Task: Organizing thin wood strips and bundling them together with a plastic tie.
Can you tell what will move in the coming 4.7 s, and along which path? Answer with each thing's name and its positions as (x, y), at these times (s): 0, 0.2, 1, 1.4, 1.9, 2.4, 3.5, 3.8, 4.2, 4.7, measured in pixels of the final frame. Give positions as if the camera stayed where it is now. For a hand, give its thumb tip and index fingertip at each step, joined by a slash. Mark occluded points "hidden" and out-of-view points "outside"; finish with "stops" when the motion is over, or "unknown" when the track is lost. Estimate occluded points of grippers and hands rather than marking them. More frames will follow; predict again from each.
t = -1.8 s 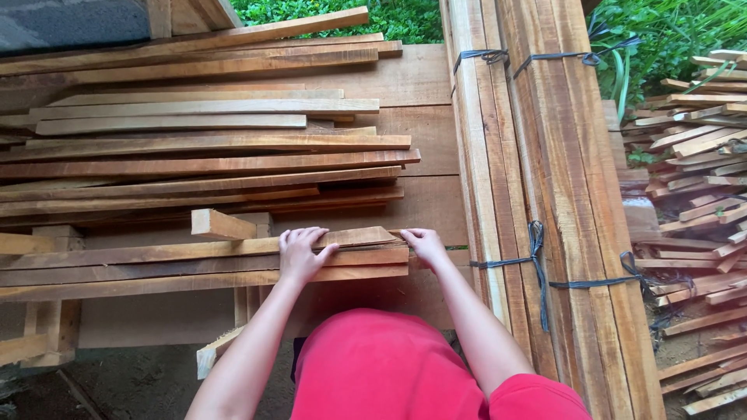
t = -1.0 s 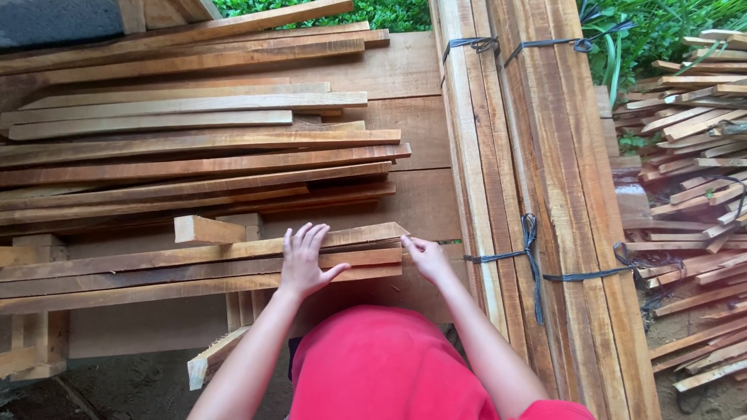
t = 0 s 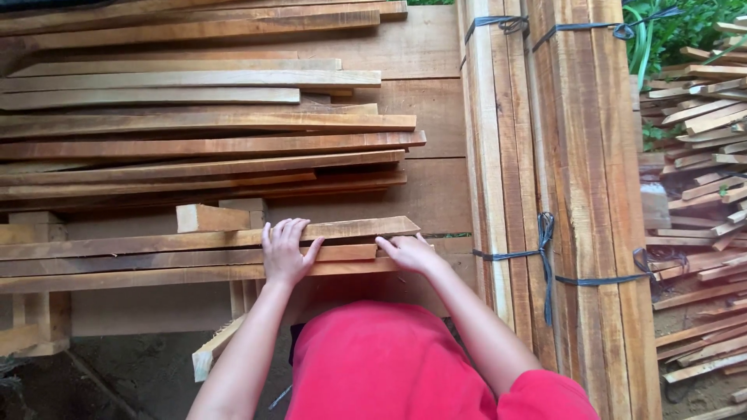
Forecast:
left hand: (323, 241)/(308, 222) (321, 238)/(308, 222) (318, 234)/(308, 222) (331, 235)/(322, 224) (340, 244)/(324, 219) (344, 258)/(327, 219) (334, 257)/(322, 242) stops
right hand: (377, 241)/(391, 252) (383, 242)/(396, 254) (379, 247)/(384, 248) (393, 244)/(395, 242) (413, 245)/(407, 246) (406, 242)/(404, 247) (401, 247)/(399, 246) (400, 244)/(401, 239) (402, 240)/(402, 238) (428, 222)/(421, 229)

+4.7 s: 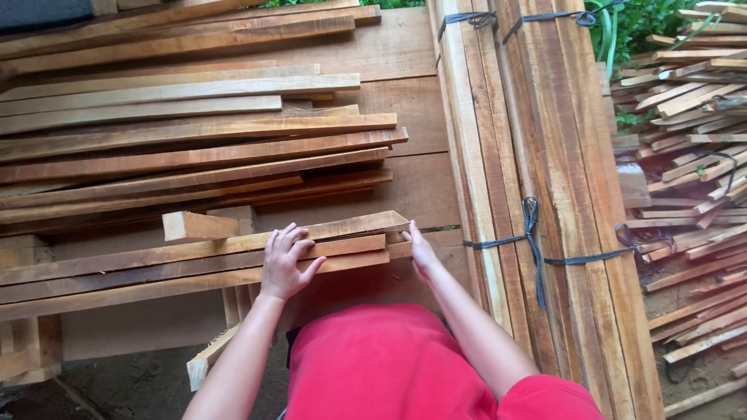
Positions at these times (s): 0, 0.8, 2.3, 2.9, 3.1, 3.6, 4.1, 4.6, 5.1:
left hand: (325, 258)/(312, 245) (323, 253)/(311, 246) (333, 257)/(314, 226) (331, 261)/(315, 225) (332, 258)/(315, 224) (330, 256)/(316, 242) (323, 256)/(308, 243) (333, 255)/(318, 241) (332, 255)/(317, 240)
right hand: (416, 219)/(410, 227) (412, 232)/(402, 234) (385, 255)/(384, 247) (404, 245)/(402, 231) (405, 247)/(401, 229) (409, 206)/(390, 207) (397, 211)/(384, 207) (396, 209)/(376, 212) (431, 205)/(411, 204)

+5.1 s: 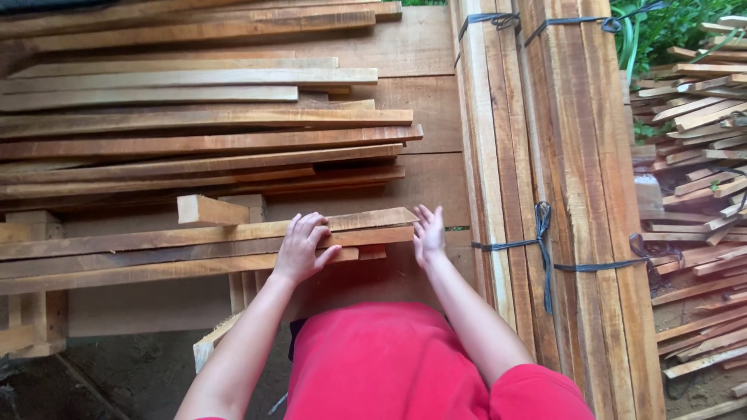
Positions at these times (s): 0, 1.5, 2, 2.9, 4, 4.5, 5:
bunch of long thin wood strips: (207, 252) (184, 261) (186, 258) (188, 256) (194, 257) (192, 258) (186, 259)
left hand: (340, 249)/(327, 233) (324, 238)/(308, 218) (328, 269)/(310, 210) (314, 271)/(311, 211) (310, 281)/(312, 215) (323, 252)/(311, 212) (324, 249)/(315, 214)
right hand: (442, 205)/(422, 203) (346, 254)/(356, 261) (393, 246)/(396, 249) (460, 242)/(448, 248) (450, 244)/(454, 235) (415, 249)/(417, 238) (405, 244)/(401, 246)

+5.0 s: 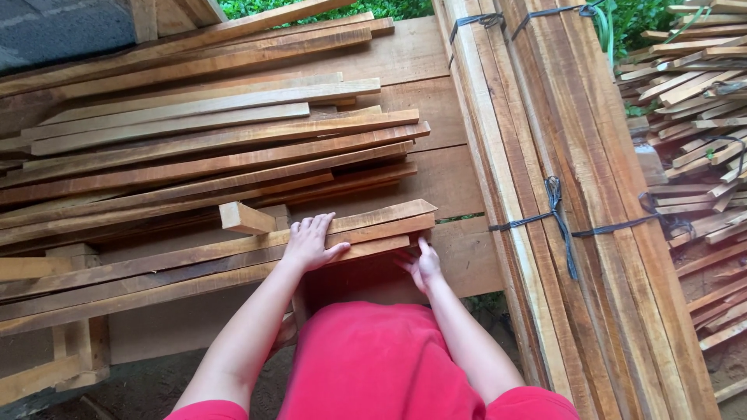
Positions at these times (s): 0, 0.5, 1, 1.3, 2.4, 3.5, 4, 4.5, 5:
left hand: (346, 245)/(333, 213) (348, 259)/(333, 212) (343, 271)/(333, 212) (343, 269)/(334, 212) (345, 273)/(336, 212) (336, 271)/(333, 212) stops
right hand: (421, 234)/(417, 238) (441, 225)/(437, 229) (455, 224)/(446, 219) (444, 225)/(436, 221) (410, 241)/(419, 239) (446, 223)/(444, 221) (421, 203)/(420, 198) (428, 196)/(417, 195) (435, 195)/(425, 201)

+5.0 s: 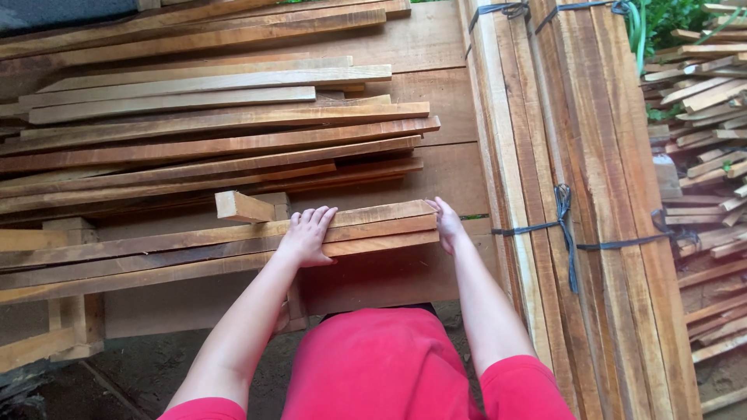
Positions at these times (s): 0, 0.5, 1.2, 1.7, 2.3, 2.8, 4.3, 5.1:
bunch of long thin wood strips: (219, 251) (226, 250) (240, 250) (222, 250) (174, 254) (164, 260) (137, 269) (128, 259)
left hand: (330, 264)/(333, 207) (331, 265)/(333, 208) (336, 265)/(335, 206) (338, 264)/(332, 200) (249, 266)/(237, 225) (256, 267)/(241, 227) (163, 293)/(143, 247) (49, 264)/(113, 282)
right hand: (438, 195)/(428, 200) (432, 198)/(419, 199) (441, 191)/(430, 189) (358, 257)/(355, 216) (362, 258)/(359, 215) (295, 264)/(293, 231) (167, 285)/(172, 247) (220, 246)/(243, 265)

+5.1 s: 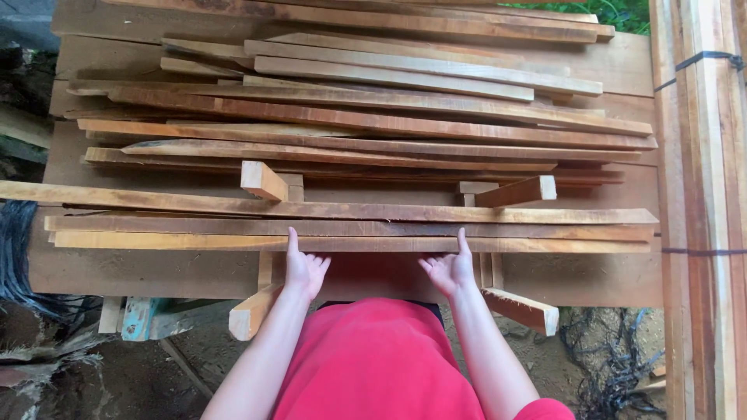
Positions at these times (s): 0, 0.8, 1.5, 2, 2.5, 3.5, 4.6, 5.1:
bunch of long thin wood strips: (344, 229) (349, 234) (326, 237) (318, 230) (330, 225) (325, 228) (334, 225) (353, 229)
left hand: (289, 222)/(303, 250) (319, 226)/(314, 245) (302, 236)/(318, 244) (291, 223)/(313, 236) (297, 225)/(311, 239) (311, 220)/(320, 235) (310, 217)/(329, 232) (333, 222)/(346, 236)
right hand: (464, 229)/(438, 250) (412, 260)/(409, 267) (310, 218)/(332, 221) (300, 216)/(325, 215) (315, 211)/(336, 209) (344, 219)/(367, 215) (349, 224)/(361, 215) (370, 224)/(380, 217)

